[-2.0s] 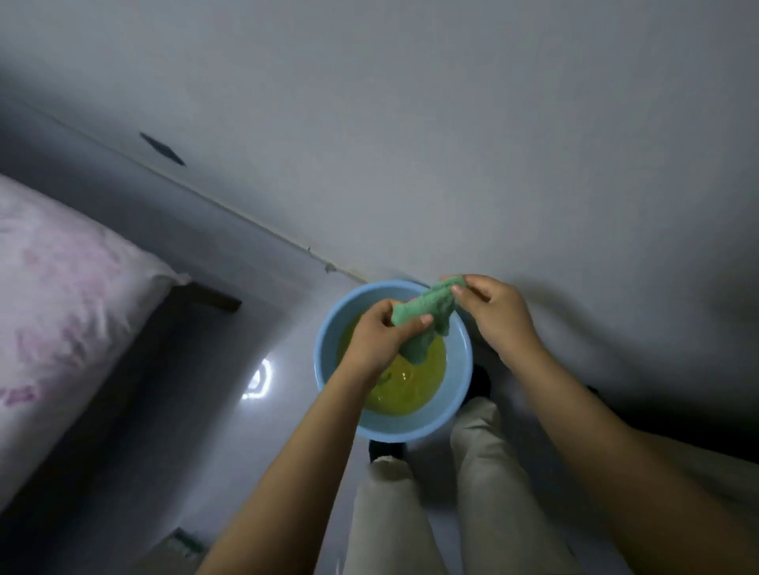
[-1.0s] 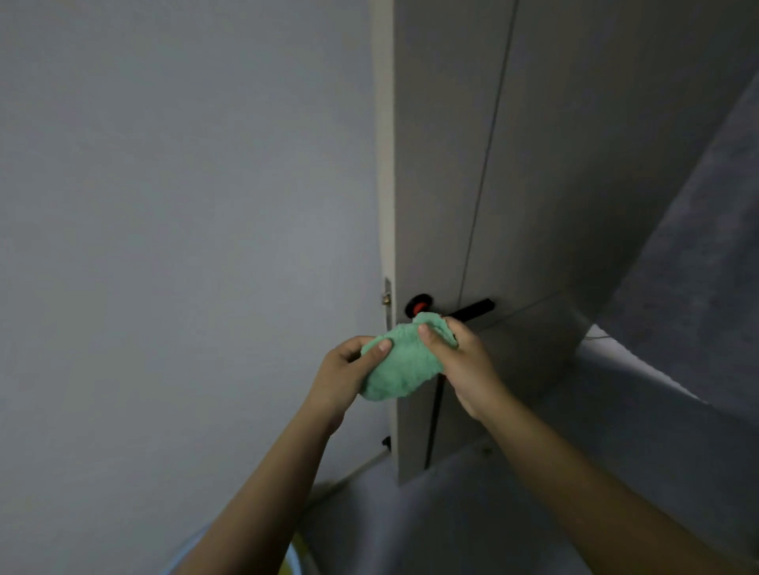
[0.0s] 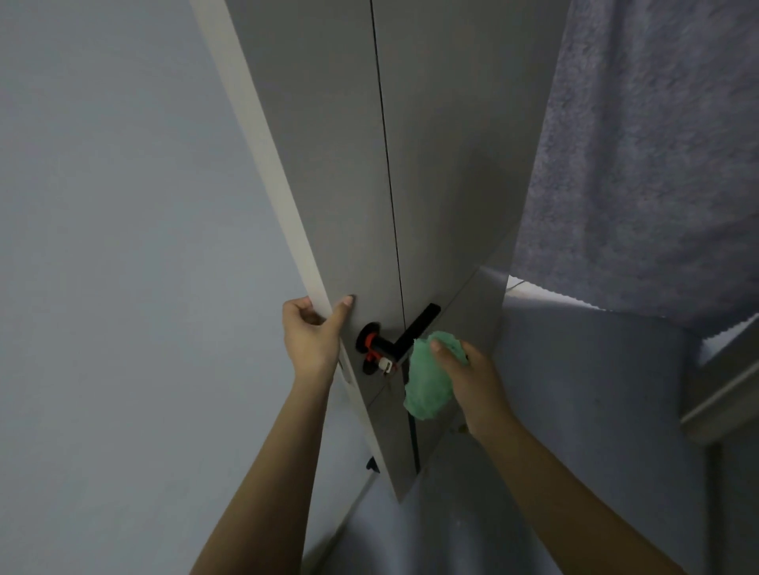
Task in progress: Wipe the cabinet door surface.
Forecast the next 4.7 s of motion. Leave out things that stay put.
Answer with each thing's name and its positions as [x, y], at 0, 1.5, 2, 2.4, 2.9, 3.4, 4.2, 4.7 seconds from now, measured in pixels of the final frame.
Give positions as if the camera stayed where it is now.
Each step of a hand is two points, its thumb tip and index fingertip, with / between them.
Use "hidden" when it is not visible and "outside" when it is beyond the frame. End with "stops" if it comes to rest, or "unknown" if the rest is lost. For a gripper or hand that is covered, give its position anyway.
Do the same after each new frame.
green and pink cleaning cloth: [431, 377] outside outside outside outside outside outside outside
white door with black handle: [403, 219] outside outside stops
left hand: [350, 297]/[321, 306] outside outside outside outside outside outside outside
right hand: [432, 343]/[428, 345] outside outside outside outside outside outside outside

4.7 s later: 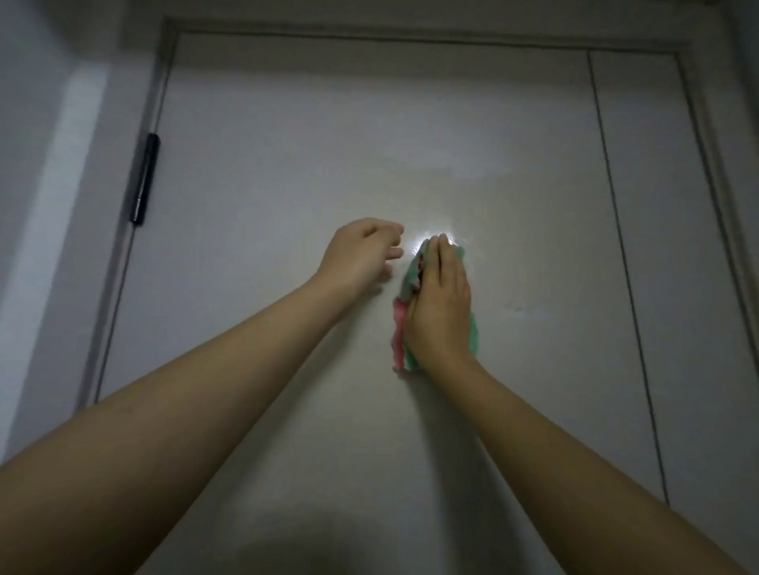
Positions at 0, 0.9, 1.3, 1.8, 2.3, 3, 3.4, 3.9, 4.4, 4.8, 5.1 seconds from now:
green and pink cleaning cloth: [434, 308] [341, 155] [247, 158] [255, 229] [328, 266] [451, 232] [548, 204] [585, 262] [623, 290] [644, 333] [680, 272]
left hand: [394, 230]/[407, 232] [180, 217]/[194, 200] [164, 212]/[156, 173] [175, 217]/[172, 187] [200, 250]/[196, 211] [345, 230]/[337, 193] [444, 235]/[438, 198] [505, 236]/[482, 207] [547, 255]/[481, 205] [550, 261]/[480, 208] [557, 268]/[494, 217]
right hand: [412, 285]/[437, 240] [297, 129]/[316, 100] [194, 139]/[203, 103] [209, 220]/[207, 183] [291, 261]/[288, 225] [419, 214]/[435, 182] [527, 179]/[542, 150] [557, 243]/[561, 207] [589, 273]/[583, 235] [612, 313]/[610, 273] [658, 246]/[671, 213]

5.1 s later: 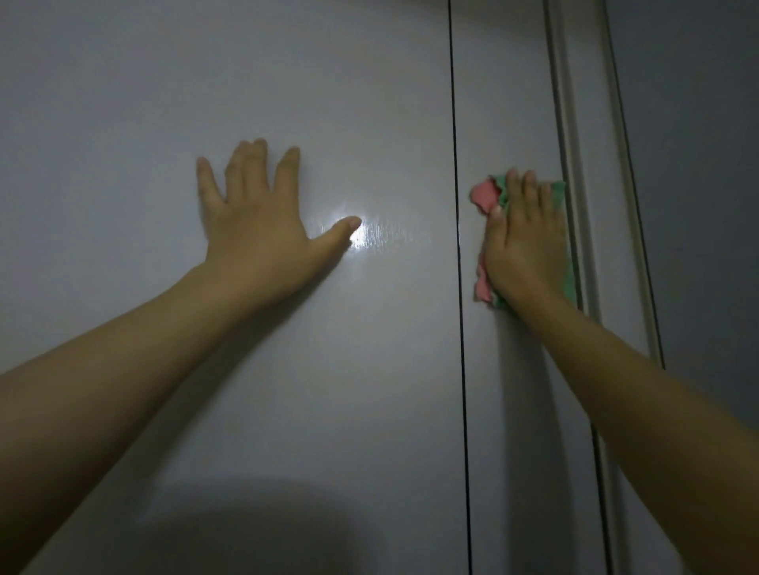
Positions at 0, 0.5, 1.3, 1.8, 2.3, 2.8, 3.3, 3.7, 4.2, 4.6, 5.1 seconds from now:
green and pink cleaning cloth: [524, 243] [512, 295] [417, 316] [335, 341] [262, 357] [31, 378] outside outside outside outside outside
left hand: [356, 220]/[293, 147] [380, 252]/[357, 188] [323, 299]/[303, 245] [189, 332]/[175, 267] [58, 340]/[36, 274] outside outside outside outside outside outside
right hand: [500, 208]/[520, 172] [483, 263]/[492, 220] [382, 288]/[401, 238] [282, 329]/[284, 271] [208, 365]/[184, 307] outside outside outside outside outside outside

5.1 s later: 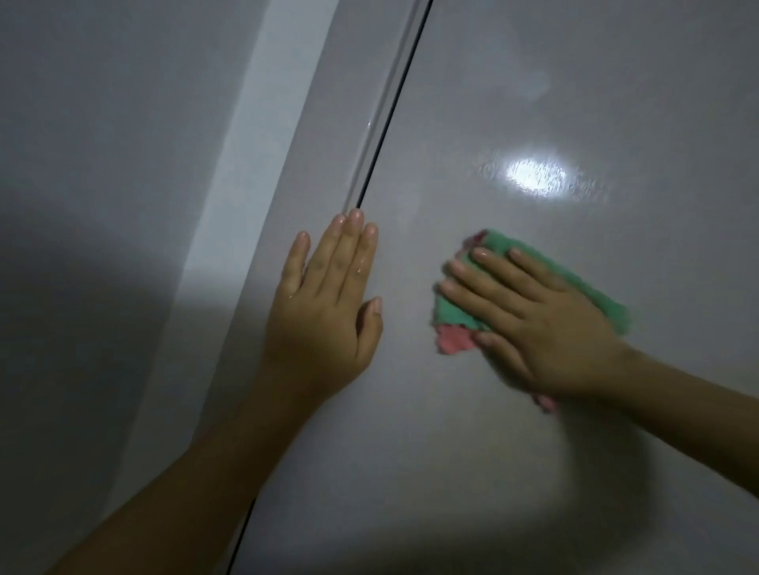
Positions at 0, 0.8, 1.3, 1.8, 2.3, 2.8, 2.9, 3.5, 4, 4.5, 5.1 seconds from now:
green and pink cleaning cloth: [524, 314] [530, 326] [494, 377] [527, 403] [575, 387] [709, 359] [747, 333] [692, 385] [744, 456] outside outside
left hand: [369, 290]/[360, 223] [375, 296]/[366, 229] [383, 296]/[365, 225] [401, 309]/[366, 230] [407, 315]/[365, 230] [408, 315]/[367, 229] [405, 315]/[365, 230] [578, 327]/[564, 260] [617, 338]/[614, 273] outside outside
right hand: [474, 319]/[448, 267] [485, 311]/[508, 252] [448, 370]/[442, 315] [482, 397]/[470, 343] [528, 381]/[516, 327] [650, 344]/[661, 288] [725, 303]/outside [652, 356]/[686, 310] [693, 430]/[704, 377] outside outside

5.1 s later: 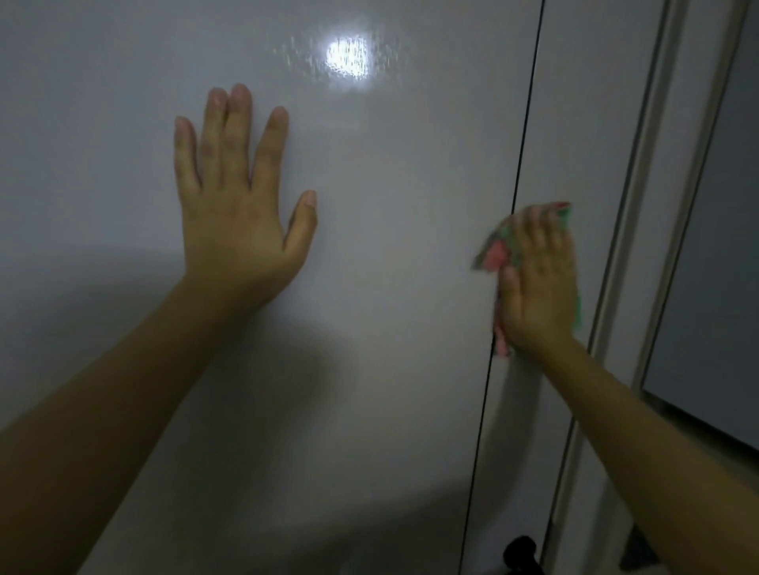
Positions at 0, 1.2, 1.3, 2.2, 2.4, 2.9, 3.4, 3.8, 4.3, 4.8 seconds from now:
green and pink cleaning cloth: [534, 276] [483, 379] [509, 363] [385, 362] [289, 365] [92, 402] outside outside outside outside
left hand: [306, 182]/[268, 100] [372, 276]/[360, 214] [362, 279]/[351, 218] [122, 390]/[75, 324] [33, 408]/outside outside outside outside outside outside
right hand: [506, 256]/[523, 210] [456, 365]/[467, 321] [487, 345]/[499, 300] [357, 340]/[372, 293] [262, 335]/[301, 290] [54, 383]/[66, 317] outside outside outside outside

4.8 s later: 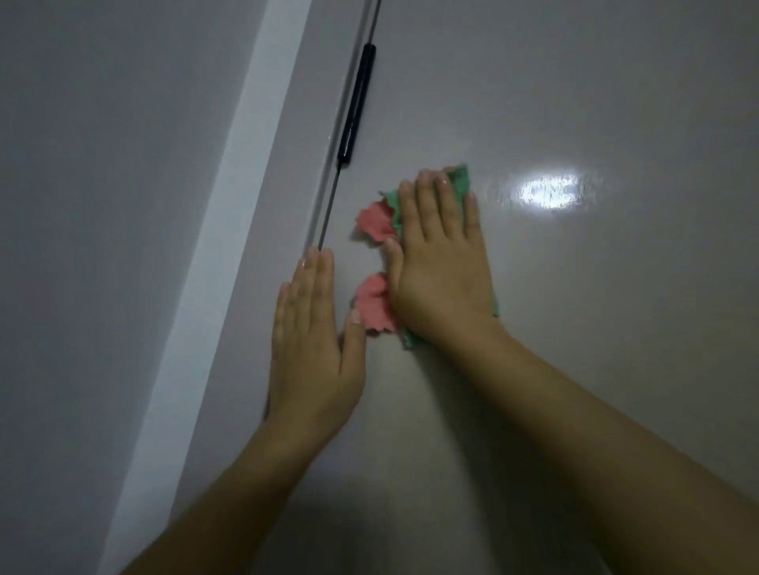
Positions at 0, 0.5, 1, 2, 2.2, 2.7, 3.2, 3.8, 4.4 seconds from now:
green and pink cleaning cloth: [428, 255] [621, 338] [438, 301] [465, 441] [683, 463] outside outside outside outside
left hand: [356, 307]/[325, 245] [355, 404]/[330, 330] [331, 417]/[315, 345] [337, 441]/[320, 368] [346, 442]/[326, 370] [613, 454]/[572, 342] outside outside/[752, 313] outside/[744, 315]
right hand: [390, 227]/[414, 172] [594, 303]/[638, 243] [409, 281]/[420, 223] [440, 433]/[441, 364] [654, 432]/[668, 360] outside outside outside outside

